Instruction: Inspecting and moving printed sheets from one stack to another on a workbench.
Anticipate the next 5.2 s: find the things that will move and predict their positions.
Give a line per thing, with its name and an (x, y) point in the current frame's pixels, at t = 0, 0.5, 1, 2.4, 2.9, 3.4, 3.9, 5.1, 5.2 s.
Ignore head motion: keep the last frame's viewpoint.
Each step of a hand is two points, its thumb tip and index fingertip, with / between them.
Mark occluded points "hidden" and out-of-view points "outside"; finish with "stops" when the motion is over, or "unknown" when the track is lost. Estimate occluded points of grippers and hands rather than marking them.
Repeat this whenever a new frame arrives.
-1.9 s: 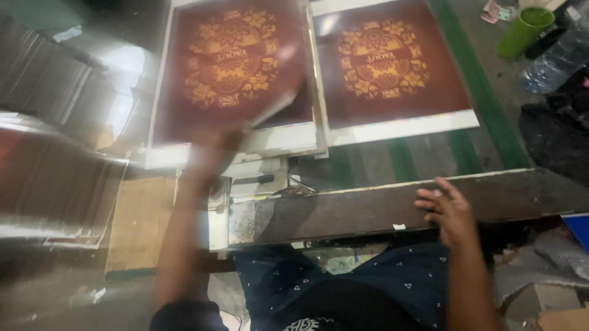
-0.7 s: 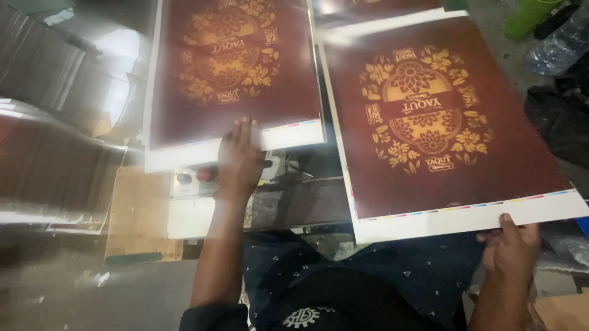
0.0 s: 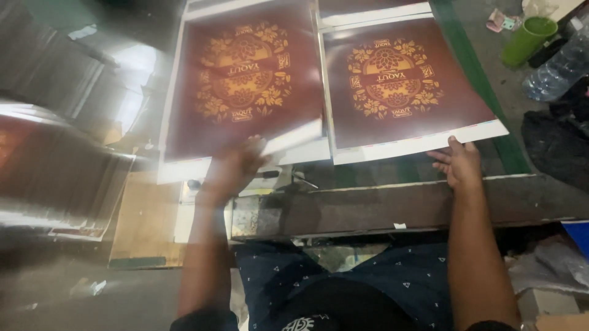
maroon sheet with gold floral print: (394, 78) (398, 49) hidden hidden hidden hidden hidden hidden hidden
maroon sheet with gold floral print: (244, 74) (296, 63) (389, 104) (377, 43) (377, 43) (377, 43) hidden hidden hidden
maroon sheet with gold floral print: hidden (192, 90) (192, 90) (264, 72) (351, 108) (422, 130) (398, 109) (361, 27) (361, 27)
maroon sheet with gold floral print: hidden hidden hidden (176, 115) (176, 115) (237, 72) (239, 77) (390, 114) (396, 129)
left hand: (263, 159)/(261, 144) (335, 183)/(337, 168) (309, 181)/(297, 150) (325, 176)/(327, 162) (314, 186)/(307, 165) (239, 152)/(241, 141) (252, 162)/(254, 150) (278, 147)/(256, 118) (270, 155)/(254, 138)
right hand: (452, 139)/(451, 133) (374, 190)/(370, 173) (481, 211)/(487, 195) (391, 195)/(392, 180) (466, 201)/(468, 187) (518, 243)/(528, 225) (478, 186)/(488, 175) (487, 229)/(492, 214) (493, 240)/(498, 226)

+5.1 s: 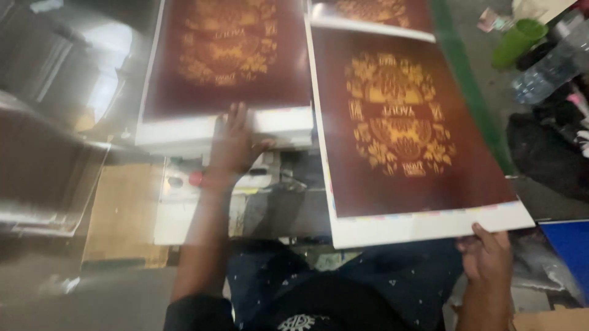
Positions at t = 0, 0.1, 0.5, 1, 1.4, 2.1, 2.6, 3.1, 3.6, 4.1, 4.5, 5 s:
maroon sheet with gold floral print: (398, 115) (401, 130) (399, 144) (403, 103) (399, 20) (399, 20) (399, 20) (399, 20) hidden hidden hidden hidden
maroon sheet with gold floral print: (230, 40) (230, 40) (227, 46) (244, 62) (257, 85) (356, 111) (413, 136) (400, 124) (388, 30) stops
maroon sheet with gold floral print: hidden hidden hidden hidden (160, 82) (160, 82) (237, 49) (250, 68) (277, 83) (348, 94) (409, 122) (405, 141)
maroon sheet with gold floral print: hidden hidden hidden hidden hidden hidden hidden hidden (235, 44) (235, 44) (235, 44) (245, 55)
left hand: (270, 138)/(246, 106) (262, 145)/(245, 126) (248, 127)/(239, 126) (265, 164)/(266, 151) (300, 193)/(296, 182) (276, 151)/(255, 122) (250, 138)/(243, 136) (259, 164)/(264, 154) (317, 193)/(314, 188) (322, 184)/(320, 169) (269, 155)/(255, 123) (244, 121)/(242, 123)
right hand: (476, 225)/(482, 210) (481, 234)/(486, 221) (479, 245)/(480, 234) (456, 192)/(459, 183) (435, 180)/(437, 173) (448, 205)/(462, 187) (499, 234)/(503, 222) (477, 206)/(484, 196) (421, 199)/(422, 185) (419, 196)/(422, 189) (475, 220)/(483, 208) (470, 230)/(474, 223)

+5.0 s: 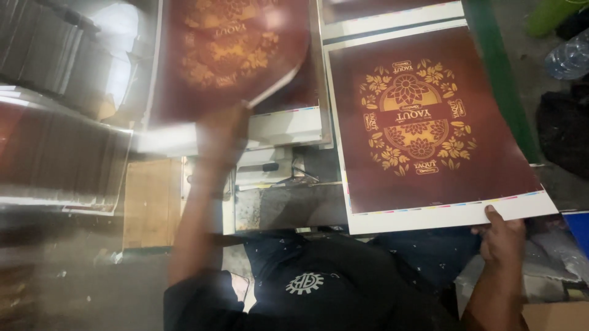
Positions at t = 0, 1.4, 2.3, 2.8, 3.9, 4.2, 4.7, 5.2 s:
maroon sheet with gold floral print: (414, 118) (393, 3) (393, 3) hidden hidden hidden hidden hidden
maroon sheet with gold floral print: (230, 41) (301, 69) (413, 112) (401, 56) outside outside hidden hidden
maroon sheet with gold floral print: hidden (187, 62) (234, 50) (230, 52) (401, 98) (418, 116) (404, 77) (420, 25)
maroon sheet with gold floral print: hidden hidden hidden hidden (228, 31) (230, 34) (240, 56) (285, 69)
left hand: (245, 108)/(243, 110) (366, 191)/(363, 172) (250, 134)/(249, 129) (265, 148)/(263, 133) (271, 136)/(259, 104) (262, 119)/(254, 115) (278, 144)/(276, 135) (359, 183)/(358, 174)
right hand: (488, 207)/(493, 199) (389, 170)/(386, 160) (493, 206)/(500, 196) (472, 136)/(477, 127) (503, 200)/(508, 188) (505, 212)/(511, 203) (478, 158)/(482, 150) (385, 193)/(378, 176)

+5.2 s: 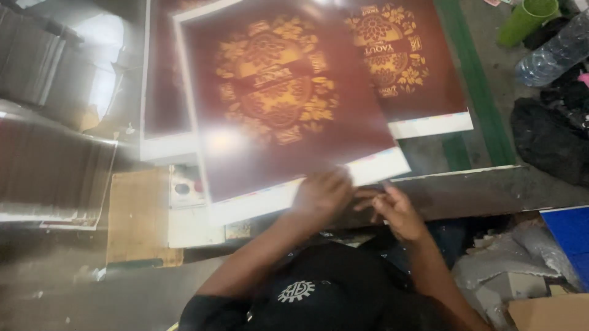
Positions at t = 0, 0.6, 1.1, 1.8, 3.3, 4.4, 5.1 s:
maroon sheet with gold floral print: (276, 81) (373, 96) (407, 127) (383, 79) (372, 27) hidden hidden
maroon sheet with gold floral print: (164, 78) (164, 78) (220, 52) (232, 71) (407, 128) (377, 50) (377, 50)
maroon sheet with gold floral print: hidden hidden hidden hidden (218, 49) (212, 41) (340, 98)
left hand: (349, 190)/(348, 181) (262, 144)/(250, 114) (241, 113)/(238, 119) (278, 157)/(275, 151) (257, 128)/(250, 126) (247, 115)/(247, 110) (292, 157)/(285, 149)
right hand: (375, 199)/(367, 183) (469, 195)/(471, 184) (491, 220)/(495, 209) (460, 162)/(458, 155) (485, 222)/(486, 215) (414, 184)/(413, 171) (441, 187)/(444, 173)

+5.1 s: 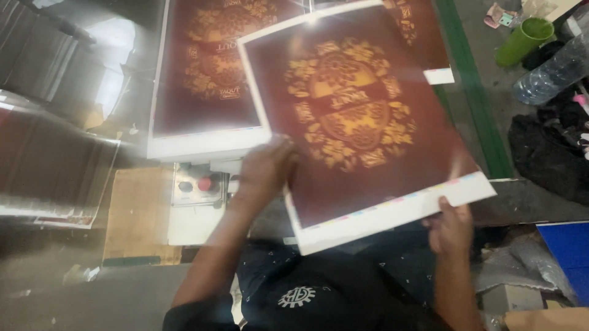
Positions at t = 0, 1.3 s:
maroon sheet with gold floral print: (348, 104) (385, 72)
maroon sheet with gold floral print: (214, 53) (230, 54)
left hand: (298, 159)/(291, 152) (242, 124)/(244, 123)
right hand: (441, 197)/(444, 183) (455, 162)/(463, 154)

